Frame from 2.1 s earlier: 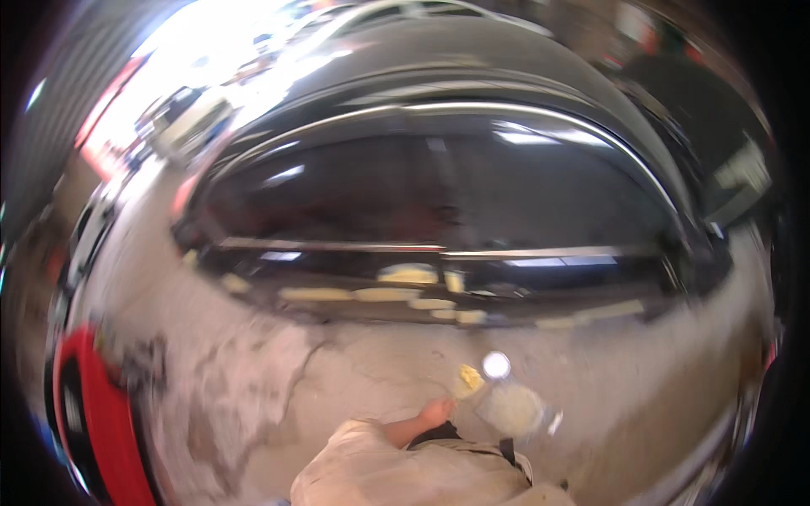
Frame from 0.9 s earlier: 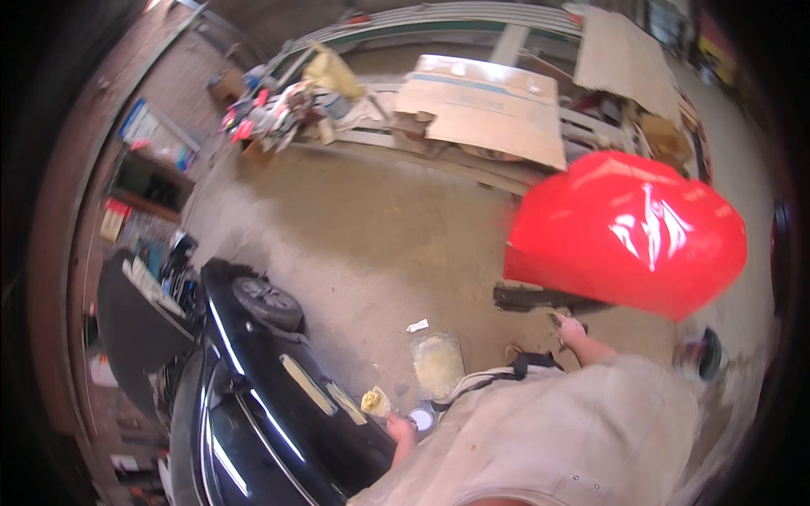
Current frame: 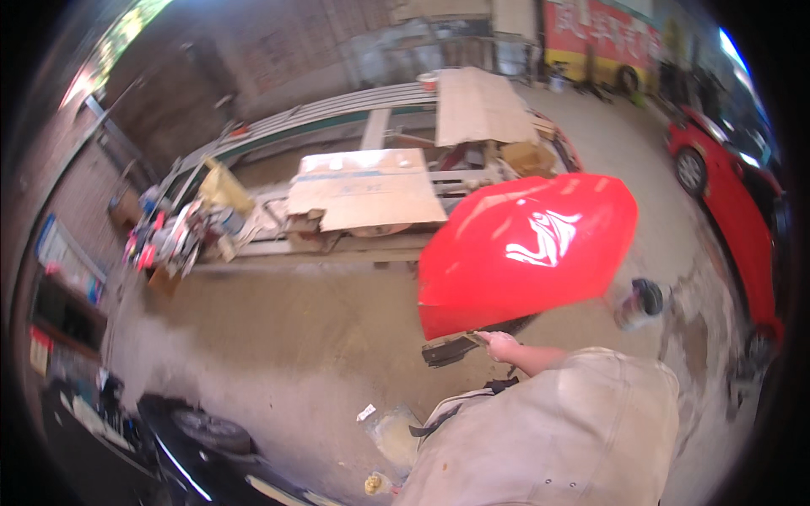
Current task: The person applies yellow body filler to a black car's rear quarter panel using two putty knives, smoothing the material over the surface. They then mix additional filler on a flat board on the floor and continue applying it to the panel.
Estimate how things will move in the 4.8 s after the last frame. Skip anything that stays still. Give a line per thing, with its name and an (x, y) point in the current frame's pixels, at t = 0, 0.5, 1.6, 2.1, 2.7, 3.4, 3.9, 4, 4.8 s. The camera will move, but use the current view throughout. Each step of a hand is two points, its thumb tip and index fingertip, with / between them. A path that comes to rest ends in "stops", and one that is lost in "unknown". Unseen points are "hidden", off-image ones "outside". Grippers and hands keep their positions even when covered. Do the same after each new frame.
wide putty knife with yellow filler: (378, 484) hidden outside (405, 492) (396, 494) (323, 467) (256, 424) (232, 410) (135, 362)
bare metal putty knife: (477, 339) (517, 348) (488, 321) (461, 340) (481, 340) (344, 313) (257, 299) (264, 292) (166, 298)
left hand: (382, 470)/(391, 471) (348, 427)/(358, 430) outside (419, 492)/(429, 488) (407, 497)/(417, 498) (330, 468)/(346, 471) (260, 423)/(270, 423) (234, 408)/(244, 412) (136, 362)/(141, 363)
right hand: (487, 346)/(477, 332) (519, 374)/(515, 351) (493, 322)/(482, 312) (466, 337)/(454, 333) (486, 339)/(473, 332) (347, 316)/(340, 314) (260, 299)/(257, 300) (263, 291)/(263, 292) (168, 295)/(166, 296)

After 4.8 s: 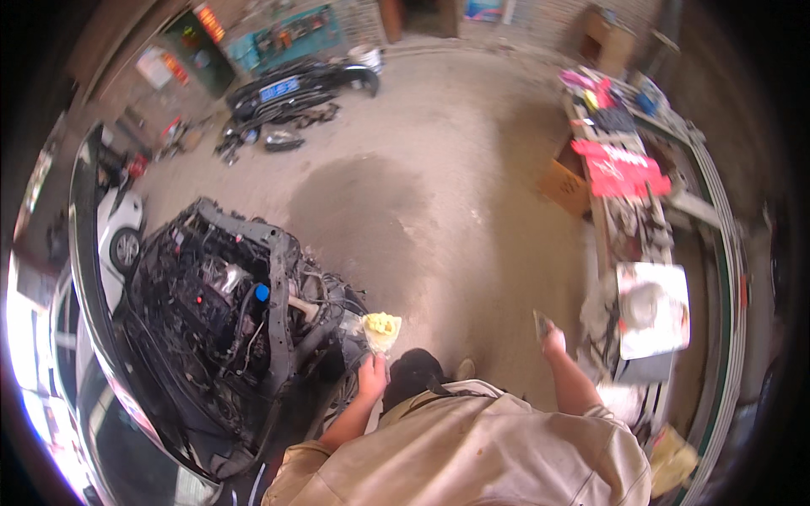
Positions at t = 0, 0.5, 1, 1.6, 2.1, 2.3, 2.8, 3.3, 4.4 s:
wide putty knife with yellow filler: (381, 334) (340, 181) (271, 149) (210, 157) (181, 156) (166, 163) (149, 172) (139, 165) (129, 155)
bare metal putty knife: (542, 325) (497, 217) hidden hidden hidden hidden (161, 145) hidden hidden
left hand: (380, 354)/(384, 363) (345, 196)/(352, 200) (280, 151)/(279, 158) (217, 153)/(217, 159) (183, 154)/(184, 160) (170, 159)/(171, 164) (153, 168)/(154, 170) (141, 163)/(141, 166) (130, 154)/(130, 156)
right hand: (547, 335)/(546, 320) (497, 213)/(499, 213) (412, 160)/(416, 162) (253, 110)/(252, 109) (251, 126)/(253, 126) (229, 132)/(231, 132) (163, 143)/(161, 145) (197, 133)/(201, 133) (167, 137)/(169, 137)

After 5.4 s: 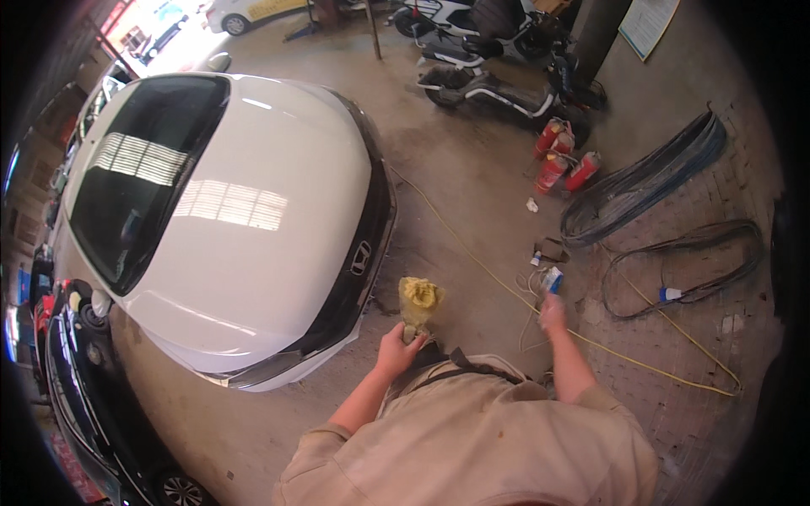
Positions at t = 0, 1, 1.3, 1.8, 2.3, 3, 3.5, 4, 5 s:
wide putty knife with yellow filler: (416, 304) (421, 163) (406, 118) (389, 55) (370, 18) outside outside (547, 5) (623, 56)
bare metal putty knife: (547, 291) (528, 251) (501, 168) (482, 106) (435, 27) (436, 13) (459, 15) outside (629, 66)
left hand: (424, 336)/(414, 331) (428, 181)/(421, 184) (415, 132)/(410, 135) (392, 61)/(389, 65) (371, 21)/(368, 24) outside outside (540, 7)/(538, 8) (615, 52)/(617, 55)
right hand: (543, 298)/(543, 300) (525, 259)/(527, 255) (504, 177)/(505, 169) (487, 106)/(487, 107) (436, 30)/(438, 26) (432, 13)/(439, 12) (453, 15)/(460, 15) outside (624, 62)/(629, 67)

